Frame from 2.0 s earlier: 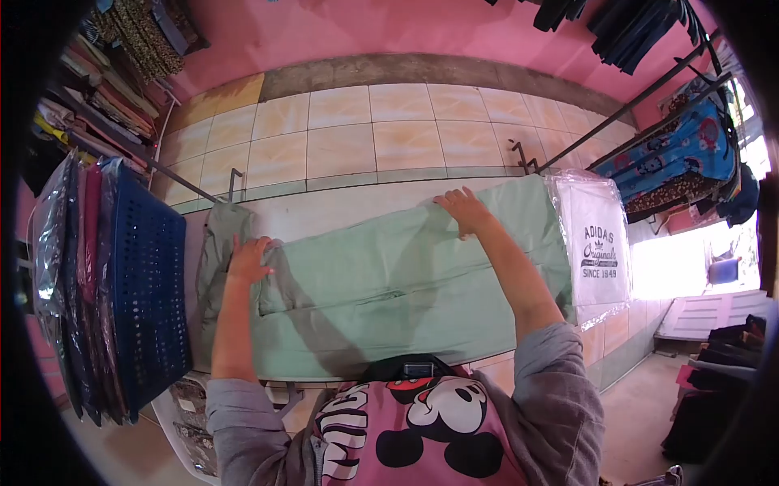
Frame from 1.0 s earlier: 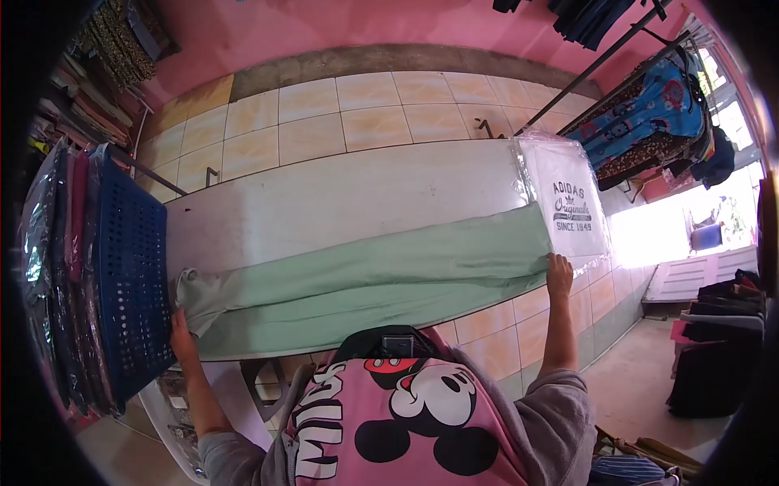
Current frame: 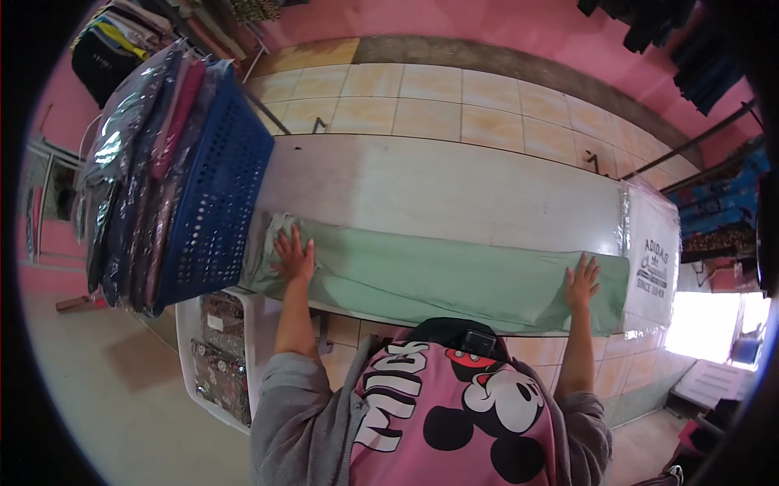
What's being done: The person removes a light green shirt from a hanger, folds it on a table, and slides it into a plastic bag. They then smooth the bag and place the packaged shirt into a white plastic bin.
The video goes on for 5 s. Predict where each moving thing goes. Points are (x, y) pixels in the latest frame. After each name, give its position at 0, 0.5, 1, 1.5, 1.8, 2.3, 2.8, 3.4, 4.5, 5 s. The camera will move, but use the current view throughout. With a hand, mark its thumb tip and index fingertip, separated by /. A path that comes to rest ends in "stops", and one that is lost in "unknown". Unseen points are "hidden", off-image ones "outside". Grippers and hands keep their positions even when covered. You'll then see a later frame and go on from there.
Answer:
light green garment: (444, 282) (435, 279) (432, 274) (433, 277) (433, 270) (440, 288) (509, 283) (512, 286) (505, 285) (474, 283)
left hand: (313, 244)/(295, 228) (285, 212)/(273, 209) (254, 219)/(249, 223) (279, 249)/(275, 247) (259, 249)/(272, 239) (337, 278)/(326, 262) (435, 297)/(431, 266) (433, 292)/(428, 263) (410, 283)/(408, 269) (367, 282)/(366, 266)
right hand: (567, 271)/(584, 254) (564, 286)/(585, 269) (567, 287)/(589, 271) (527, 288)/(555, 270) (460, 284)/(484, 255) (482, 272)/(484, 247) (532, 293)/(536, 277) (550, 334)/(561, 322) (507, 333)/(526, 307) (456, 292)/(472, 263)

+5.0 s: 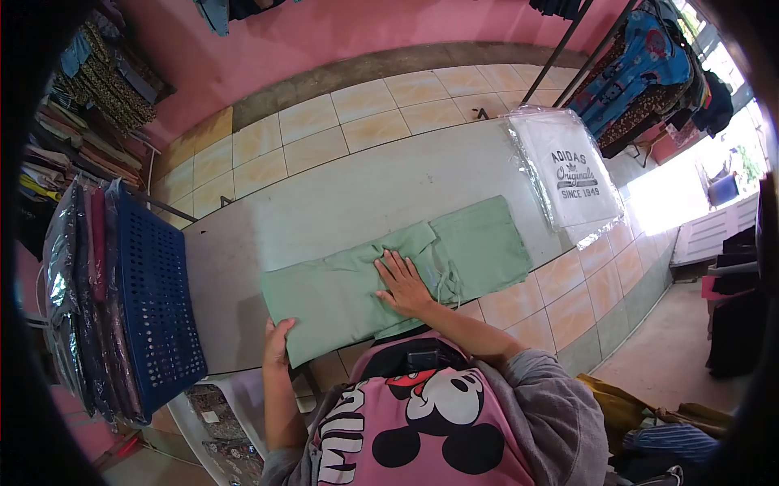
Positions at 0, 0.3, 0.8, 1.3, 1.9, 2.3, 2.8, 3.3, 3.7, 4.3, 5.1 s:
light green garment: (392, 277) (441, 255) (455, 251) (455, 253) (456, 230) stops
left hand: (293, 318)/(290, 305) (406, 279)/(393, 252) (450, 272)/(438, 240) (453, 265)/(438, 237) (439, 267)/(423, 241) stops
right hand: (379, 292)/(380, 260) (443, 250)/(416, 245) (509, 232)/(512, 235) (494, 255)/(500, 228) (550, 192)/(557, 175) (558, 197)/(558, 174) (572, 193)/(564, 188) (557, 195)/(557, 196) (558, 193)/(555, 189) (554, 193)/(557, 189) (562, 196)/(558, 184)

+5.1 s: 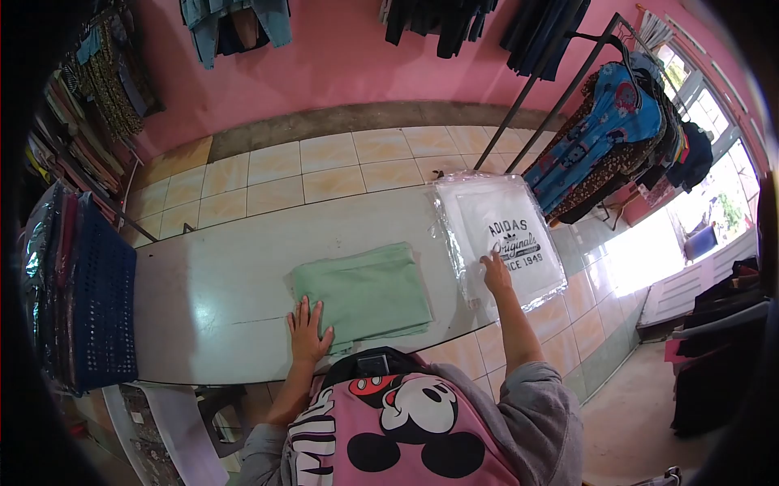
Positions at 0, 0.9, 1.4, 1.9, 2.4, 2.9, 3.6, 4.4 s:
white Adidas-print plastic packet: (506, 241) (505, 241) (505, 241) (504, 239) (504, 238) (514, 202) (502, 237) (503, 237)
right hand: (487, 268)/(483, 255) (492, 266)/(481, 248) (473, 272)/(479, 269) (487, 254)/(488, 252) (496, 236)/(495, 234) (553, 195)/(552, 195) (503, 261)/(515, 243) (474, 225)/(464, 223)

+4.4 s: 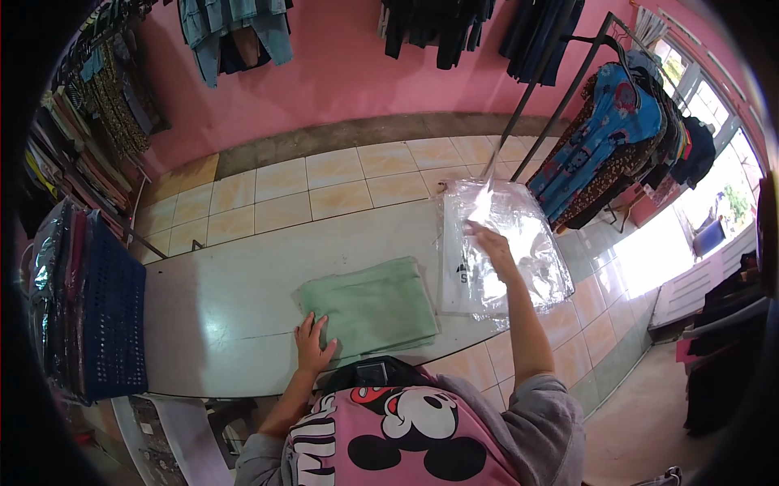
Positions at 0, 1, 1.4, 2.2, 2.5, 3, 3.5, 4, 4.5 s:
clear plastic bag: (499, 241) (284, 303) (281, 321) (230, 329) (221, 315) (196, 298) (219, 333) (228, 320) (229, 311)
left hand: (333, 341)/(322, 318) (205, 329)/(219, 331) (235, 324)/(238, 322) (197, 331)/(190, 319) (175, 303)/(173, 303) (159, 331)/(158, 329) (228, 358)/(210, 335) (241, 345)/(224, 319) (259, 345)/(256, 333)
right hand: (475, 238)/(466, 236) (290, 310)/(282, 300) (279, 333)/(279, 321) (256, 288)/(239, 278) (260, 280)/(257, 280) (273, 332)/(262, 324) (270, 370)/(266, 362) (285, 359)/(281, 336) (291, 357)/(284, 336)

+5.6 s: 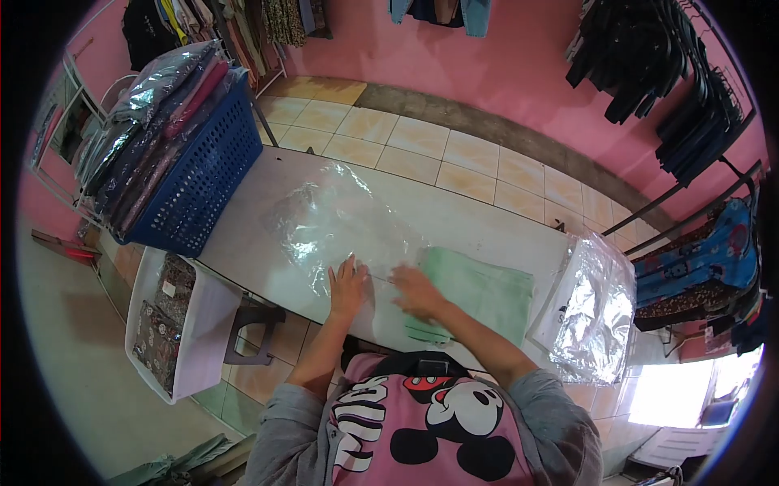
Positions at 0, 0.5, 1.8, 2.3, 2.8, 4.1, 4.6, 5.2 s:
light green garment: (475, 299) (457, 314) (456, 288) (438, 292) (426, 292) (437, 236) (437, 254) (441, 256)
clear plastic bag: (347, 237) (361, 239) (368, 239) (370, 234) (413, 243) (435, 236) (437, 260) (439, 267)
left hand: (363, 281)/(362, 267) (379, 286)/(383, 267) (385, 309)/(385, 297) (396, 306)/(399, 288) (377, 271)/(374, 253) (387, 266)/(382, 272) (393, 284)/(393, 292) (372, 330)/(370, 320)
right hand: (398, 299)/(397, 276) (450, 294)/(454, 277) (414, 314)/(403, 288) (461, 277)/(467, 257) (463, 293)/(475, 287) (490, 274)/(486, 283) (474, 293)/(470, 301) (501, 333)/(505, 316)

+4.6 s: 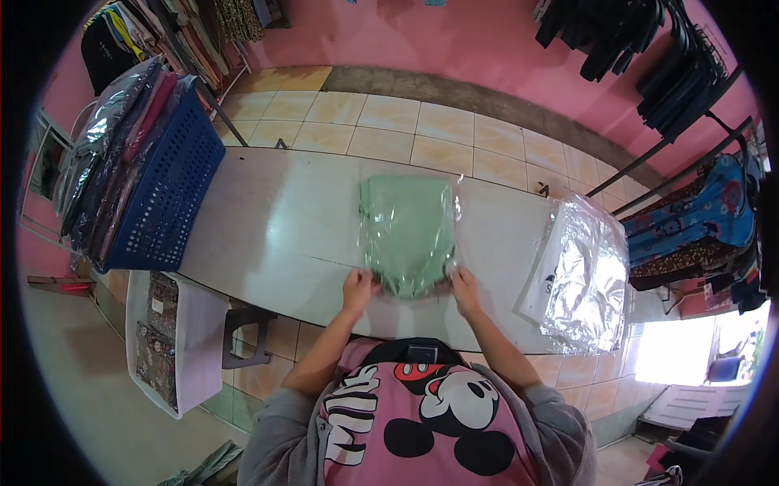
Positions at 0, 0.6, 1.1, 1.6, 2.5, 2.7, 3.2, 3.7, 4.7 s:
light green garment: (409, 233) (412, 236) (412, 236) (414, 237) (414, 233) (414, 230) (431, 229) (408, 260) (404, 269)
clear plastic bag: (409, 241) (411, 248) (413, 247) (414, 237) (413, 233) (414, 230) (430, 229) (405, 260) (404, 267)
left hand: (366, 270)/(368, 279) (351, 321)/(346, 310) (362, 312)/(371, 303) (360, 282)/(357, 289) (381, 299)/(387, 281) (371, 291)/(376, 278) (345, 219)/(351, 217) (340, 242)/(339, 240) (378, 257)/(361, 233)
right hand: (453, 271)/(449, 279) (485, 311)/(487, 292) (472, 309)/(462, 297) (467, 277)/(470, 285) (453, 296)/(444, 277) (465, 286)/(458, 272) (515, 195)/(510, 197) (456, 248)/(480, 225) (430, 253)/(446, 223)

